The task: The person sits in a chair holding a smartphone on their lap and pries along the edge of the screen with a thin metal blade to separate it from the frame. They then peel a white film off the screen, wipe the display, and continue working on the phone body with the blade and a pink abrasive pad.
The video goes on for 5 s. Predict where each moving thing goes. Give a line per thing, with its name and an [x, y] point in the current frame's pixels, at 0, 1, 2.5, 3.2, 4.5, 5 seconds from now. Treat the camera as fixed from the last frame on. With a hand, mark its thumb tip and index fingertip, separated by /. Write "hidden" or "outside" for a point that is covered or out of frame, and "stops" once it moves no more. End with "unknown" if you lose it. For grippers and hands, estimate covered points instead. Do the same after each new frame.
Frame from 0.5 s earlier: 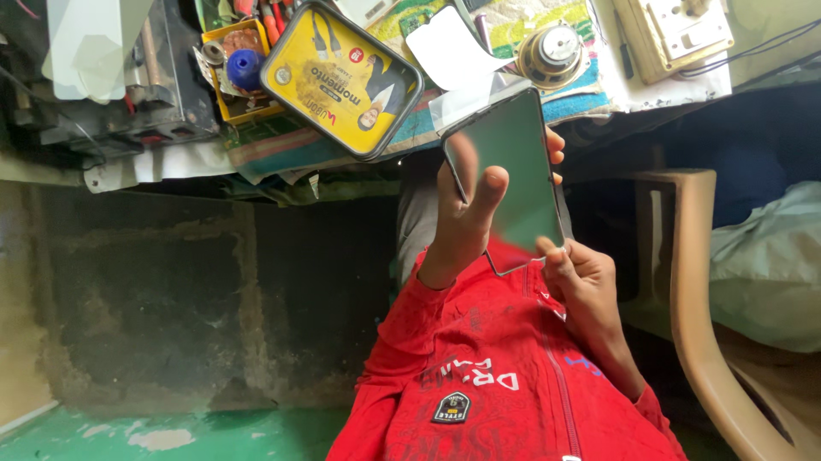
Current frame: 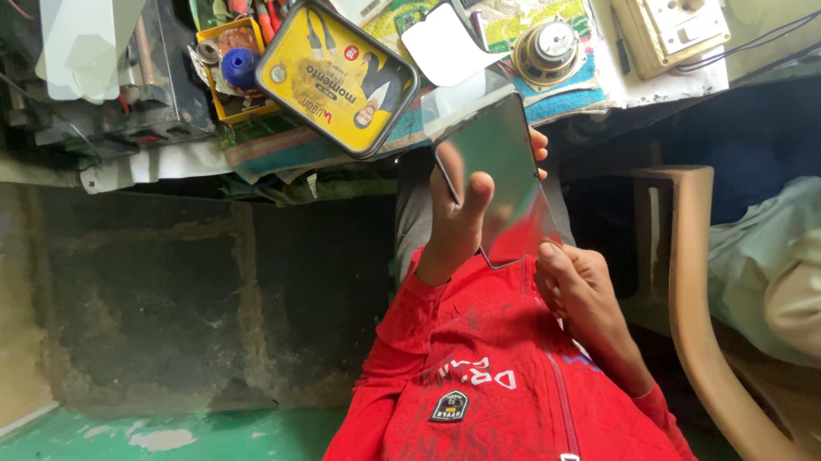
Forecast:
smartphone body: [494, 179] [486, 179] [502, 185] [529, 216] [468, 208] [458, 210]
silver film with pink backing: [496, 179] [488, 180] [520, 199] [665, 89] [536, 112] [502, 111]
thin metal blade tool: [555, 215] [547, 213] [615, 269] [667, 158] [567, 209] [570, 177]
left hand: [479, 180]/[521, 140] [420, 127]/[516, 121] [427, 128]/[544, 141] [455, 152]/[575, 177] [406, 160]/[497, 160] [399, 157]/[485, 156]
right hand: [548, 245]/[555, 284] [531, 271]/[540, 239] [555, 228]/[579, 217] [707, 88]/[737, 89] [562, 145]/[556, 153] [539, 139]/[554, 112]

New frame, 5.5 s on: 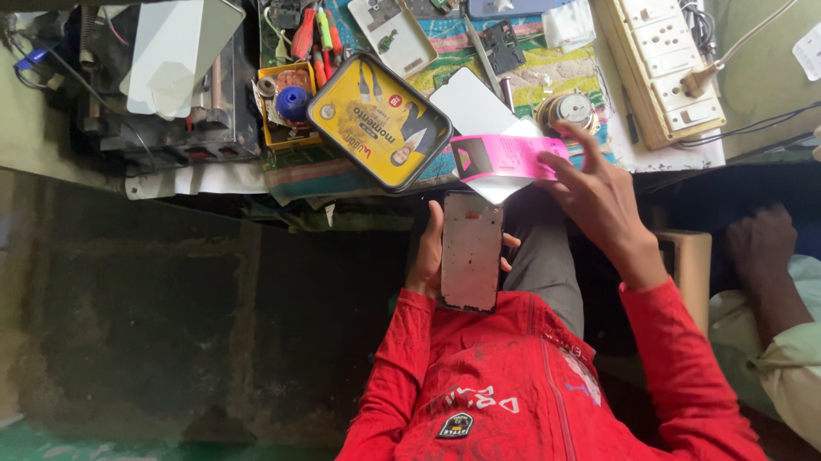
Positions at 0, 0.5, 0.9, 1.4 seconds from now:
smartphone body: [471, 251] [476, 255] [499, 261] [487, 284]
silver film with pink backing: [509, 158] [517, 118] [528, 87] [551, 85]
left hand: [427, 198]/[501, 208] [434, 201]/[505, 195] [448, 205]/[517, 185] [437, 242]/[489, 204]
right hand: [540, 186]/[543, 156] [550, 144]/[549, 130] [584, 83]/[587, 77] [556, 100]/[565, 81]

